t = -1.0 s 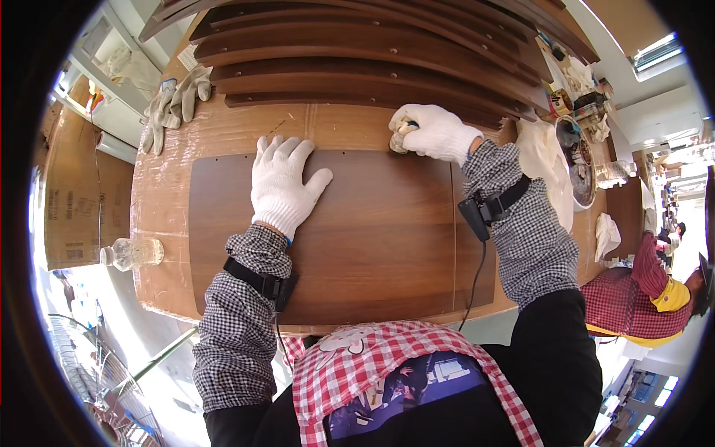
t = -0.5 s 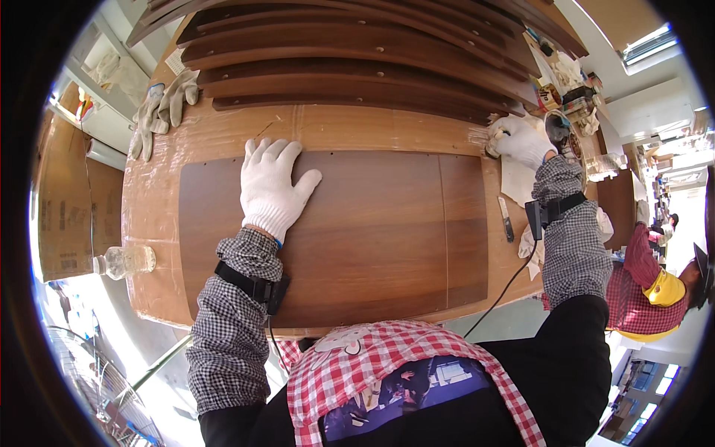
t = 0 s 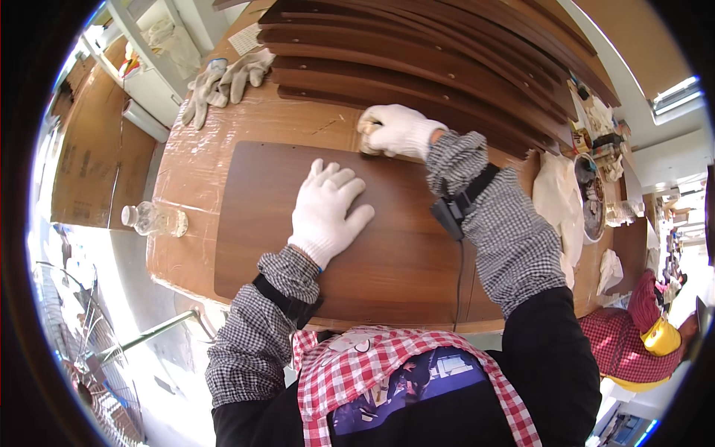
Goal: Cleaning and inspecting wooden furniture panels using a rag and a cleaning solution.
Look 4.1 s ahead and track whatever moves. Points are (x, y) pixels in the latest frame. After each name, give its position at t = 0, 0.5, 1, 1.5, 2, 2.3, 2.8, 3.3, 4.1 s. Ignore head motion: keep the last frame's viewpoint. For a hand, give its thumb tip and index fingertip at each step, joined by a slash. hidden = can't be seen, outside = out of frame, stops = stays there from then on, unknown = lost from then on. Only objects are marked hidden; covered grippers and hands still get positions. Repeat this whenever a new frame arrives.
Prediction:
wadded rag with dark-stained tip: (368, 136) (472, 156) (312, 129) (245, 124) (444, 152) (490, 165) (382, 199) (313, 226) (236, 95)
left hand: (366, 209)/(358, 188) (263, 274)/(250, 249) (264, 278)/(254, 266) (265, 280)/(253, 272) (262, 275)/(252, 271) (259, 267)/(240, 250) (276, 267)/(250, 246) (320, 241)/(302, 203) (244, 114)/(241, 98)
right hand: (371, 144)/(365, 137) (473, 160)/(468, 154) (312, 130)/(310, 125) (243, 125)/(245, 119) (445, 150)/(439, 148) (494, 162)/(490, 147) (391, 174)/(372, 180) (298, 223)/(286, 245) (287, 225)/(292, 251)

